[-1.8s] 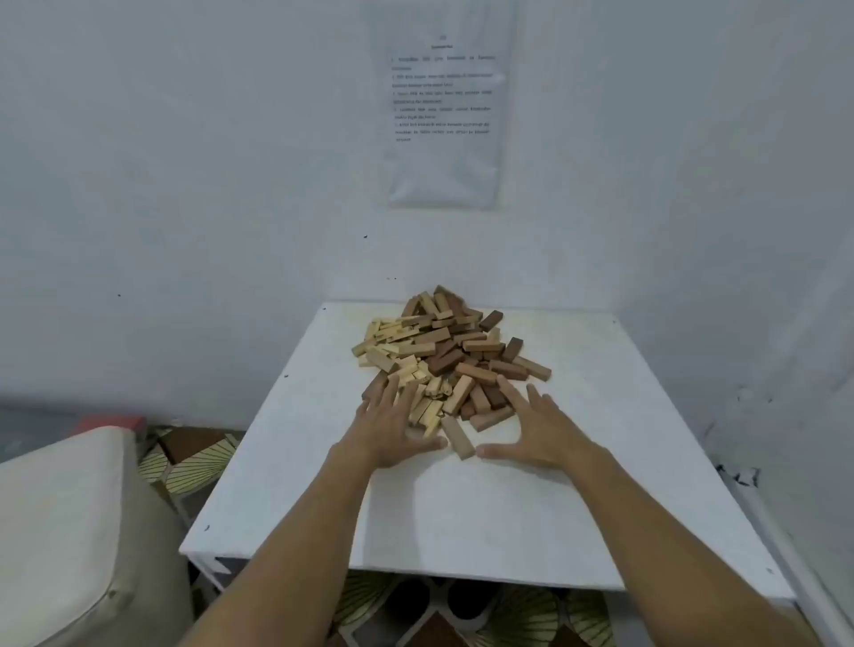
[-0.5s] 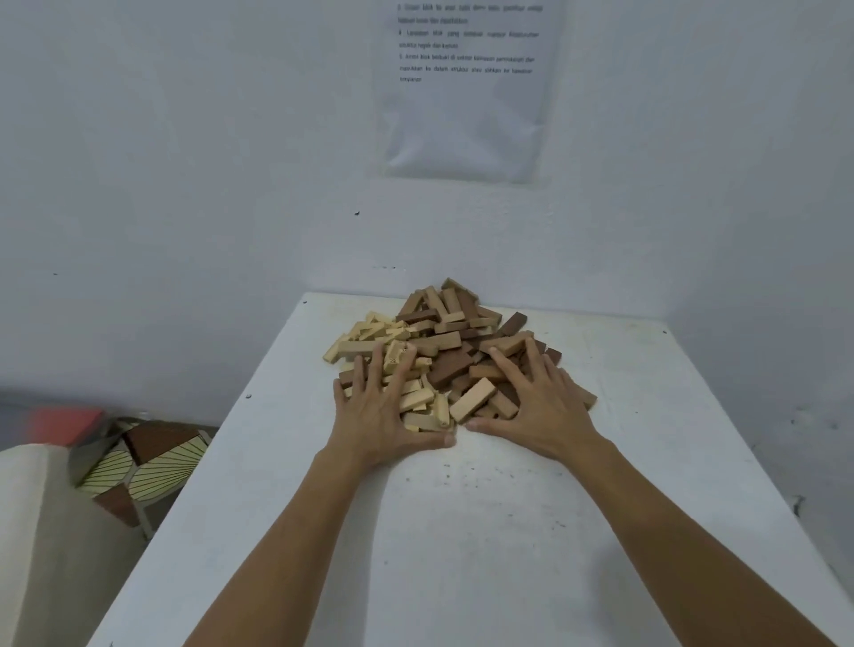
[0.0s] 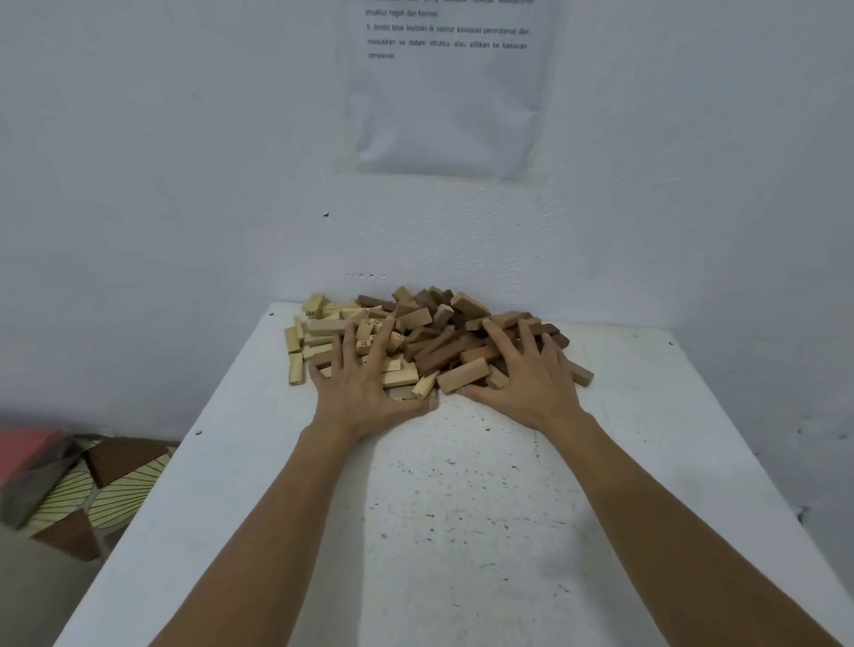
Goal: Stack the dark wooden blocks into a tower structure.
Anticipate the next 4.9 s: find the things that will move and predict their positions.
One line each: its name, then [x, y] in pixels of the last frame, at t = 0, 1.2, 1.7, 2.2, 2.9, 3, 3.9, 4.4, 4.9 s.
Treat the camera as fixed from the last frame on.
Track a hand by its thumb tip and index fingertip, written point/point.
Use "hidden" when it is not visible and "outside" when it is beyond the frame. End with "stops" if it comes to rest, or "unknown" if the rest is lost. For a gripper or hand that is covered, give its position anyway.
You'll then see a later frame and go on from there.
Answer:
set of three dark wooden blocks: [440, 350] [454, 350] [446, 350] [445, 352] [510, 553] [525, 594] outside outside outside
left hand: [437, 400]/[389, 314] [448, 354]/[432, 334] [443, 356]/[431, 324] [450, 371]/[445, 329] [468, 529]/[489, 512] [477, 569]/[499, 550] outside outside outside
right hand: [460, 387]/[488, 319] [485, 365]/[472, 346] [461, 361]/[459, 330] [456, 364]/[455, 329] [532, 573]/[512, 535] [549, 617]/[527, 580] outside outside outside

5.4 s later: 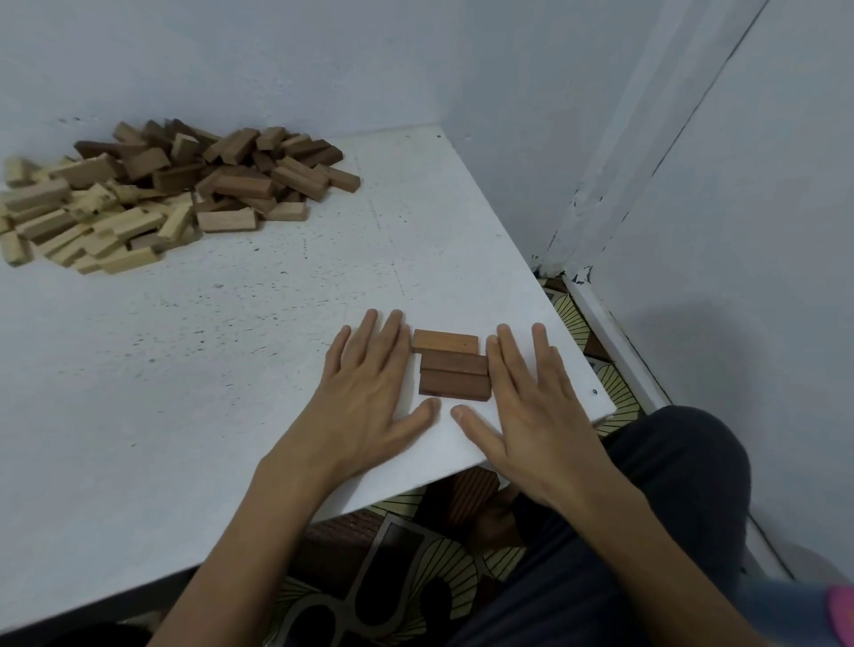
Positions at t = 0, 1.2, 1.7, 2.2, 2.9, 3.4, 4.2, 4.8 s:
pair of brown wooden blocks: hidden hidden hidden [235, 181] [254, 184] [255, 189] [241, 186] [237, 316]
brown wooden block: hidden hidden hidden [287, 172] [288, 175] [293, 175] [295, 172] [282, 338]
left hand: [436, 396]/[408, 313] [434, 391]/[406, 339] [374, 370]/[372, 319] [222, 211]/[239, 206] [237, 194]/[262, 163] [248, 202]/[252, 174] [231, 197]/[234, 157] [229, 318]/[240, 288]
right hand: [457, 406]/[492, 332] [465, 394]/[492, 329] [440, 349]/[450, 296] [312, 192]/[298, 166] [309, 188]/[302, 181] [321, 190]/[310, 185] [322, 180]/[305, 172] [316, 331]/[294, 338]

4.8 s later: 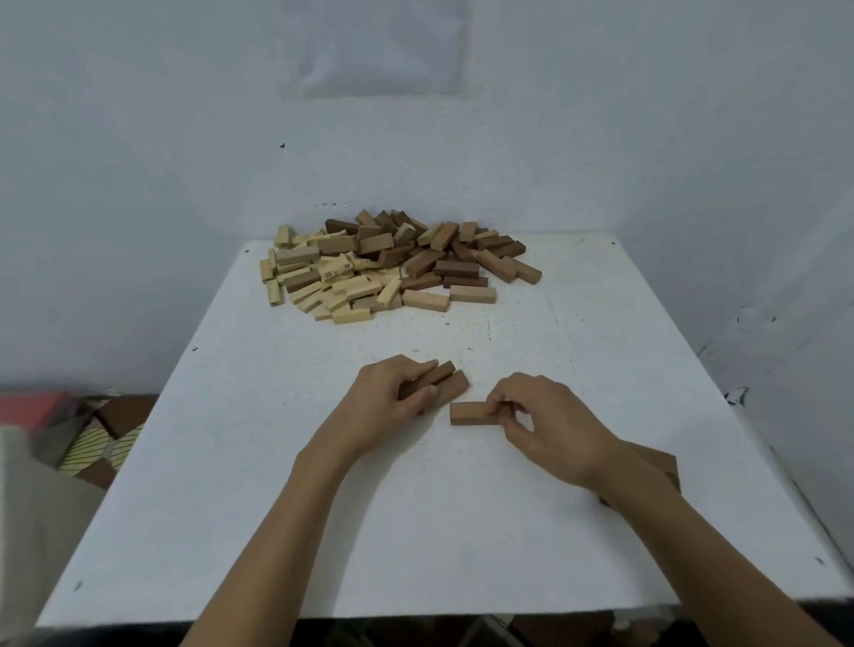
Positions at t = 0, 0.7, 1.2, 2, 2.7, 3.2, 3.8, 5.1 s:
pair of brown wooden blocks: [439, 384] [438, 404] [444, 437] [449, 443] [568, 459] [642, 467] [635, 472] [631, 475]
brown wooden block: [475, 414] [459, 424] [478, 440] [481, 442] [606, 464] [685, 477] [680, 483] [676, 479]
left hand: [431, 384]/[440, 359] [452, 441]/[438, 383] [445, 469]/[449, 400] [457, 476]/[449, 381] [578, 501]/[570, 384] [661, 514]/[656, 399] [638, 519]/[648, 396] [627, 461]/[614, 366]
right hand: [505, 414]/[486, 416] [475, 432]/[466, 405] [478, 473]/[464, 421] [463, 480]/[454, 399] [583, 510]/[584, 393] [655, 518]/[662, 401] [650, 531]/[667, 406] [654, 452]/[642, 380]

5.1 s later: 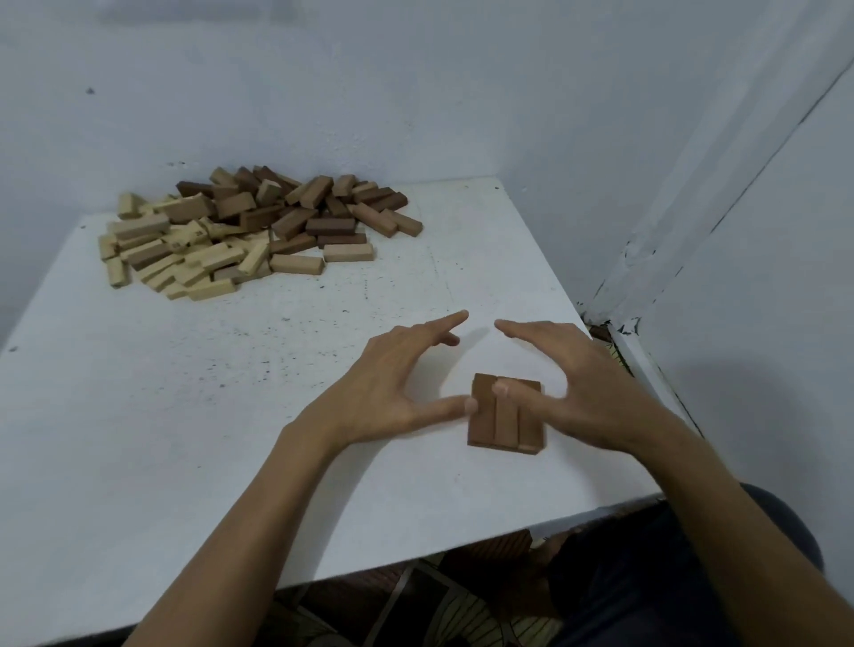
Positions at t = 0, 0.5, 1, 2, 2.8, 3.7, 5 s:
dark brown wooden block: [331, 225] [331, 225] [338, 226] [301, 330] [304, 386] [308, 375] [306, 377]
pair of medium-brown wooden blocks: [387, 220] [387, 220] [377, 217] [339, 377] [320, 410] [312, 406] [313, 406]
left hand: [476, 401]/[467, 309] [346, 262]/[351, 246] [317, 224]/[333, 210] [292, 340]/[294, 327] [303, 436]/[300, 371] [294, 428]/[270, 372] [288, 443]/[266, 343]
right hand: [498, 389]/[495, 320] [409, 239]/[412, 233] [386, 227]/[394, 219] [355, 392]/[349, 371] [335, 425]/[321, 370] [317, 426]/[352, 351] [331, 427]/[328, 334]

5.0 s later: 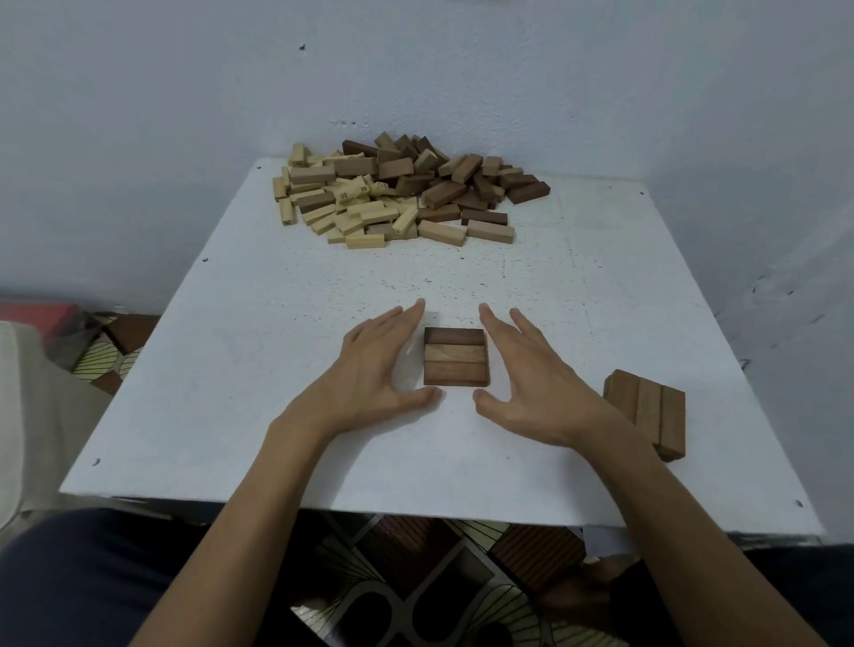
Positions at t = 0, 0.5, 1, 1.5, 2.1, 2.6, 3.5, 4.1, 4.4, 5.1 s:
set of three dark wooden blocks: [649, 432] [649, 432] [649, 432] [649, 432] [649, 432] [649, 432] [649, 432] [654, 448] stops
pair of brown wooden blocks: [635, 407] [635, 407] [635, 407] [635, 407] [635, 407] [635, 407] [635, 407] [646, 438] [649, 439] hidden
brown wooden block: [673, 422] [673, 422] [673, 422] [673, 422] [673, 422] [673, 422] [673, 422] [683, 450] stops
dark brown wooden block: [455, 336] [455, 336] [514, 331] [661, 369] [663, 383] [661, 384] [678, 386] stops
pair of medium-brown wooden blocks: [456, 364] [456, 364] [513, 363] [656, 403] [660, 415] [658, 414] [671, 416] [666, 416] stops
left hand: [443, 390]/[423, 298] [436, 382]/[426, 293] [489, 383]/[483, 269] [620, 415]/[632, 301] [634, 433]/[641, 319] [631, 445]/[657, 322] [639, 350]/[650, 341] [641, 367]/[628, 341] [640, 366]/[626, 343] [669, 439]/[635, 318]
right hand: [471, 387]/[482, 301] [473, 380]/[476, 300] [529, 382]/[539, 291] [681, 436]/[687, 340] [676, 449]/[686, 351] [652, 454]/[680, 339] [779, 406]/[727, 368] [753, 401]/[699, 367] [749, 394]/[698, 365] [695, 441]/[711, 354]

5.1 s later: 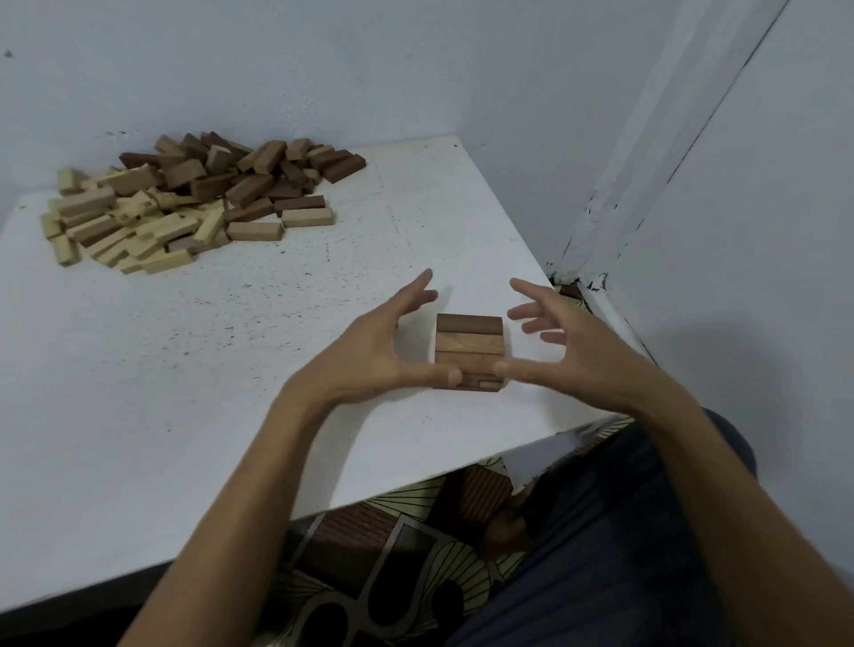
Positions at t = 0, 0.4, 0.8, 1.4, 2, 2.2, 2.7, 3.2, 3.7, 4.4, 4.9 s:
left hand: [468, 375]/[434, 269] [461, 393]/[474, 275] [466, 393]/[457, 327] [466, 391]/[452, 331] [466, 391]/[450, 332] [465, 391]/[450, 332] [475, 385]/[457, 267] [405, 305]/[432, 299] [427, 316]/[463, 306] [429, 316]/[443, 292] [420, 312]/[453, 298]
right hand: [495, 368]/[507, 284] [477, 399]/[478, 311] [470, 393]/[485, 329] [466, 393]/[484, 330] [466, 394]/[486, 335] [467, 392]/[485, 334] [470, 359]/[502, 249] [530, 318]/[509, 301] [526, 325]/[507, 302] [516, 325]/[503, 302] [529, 320]/[511, 300]

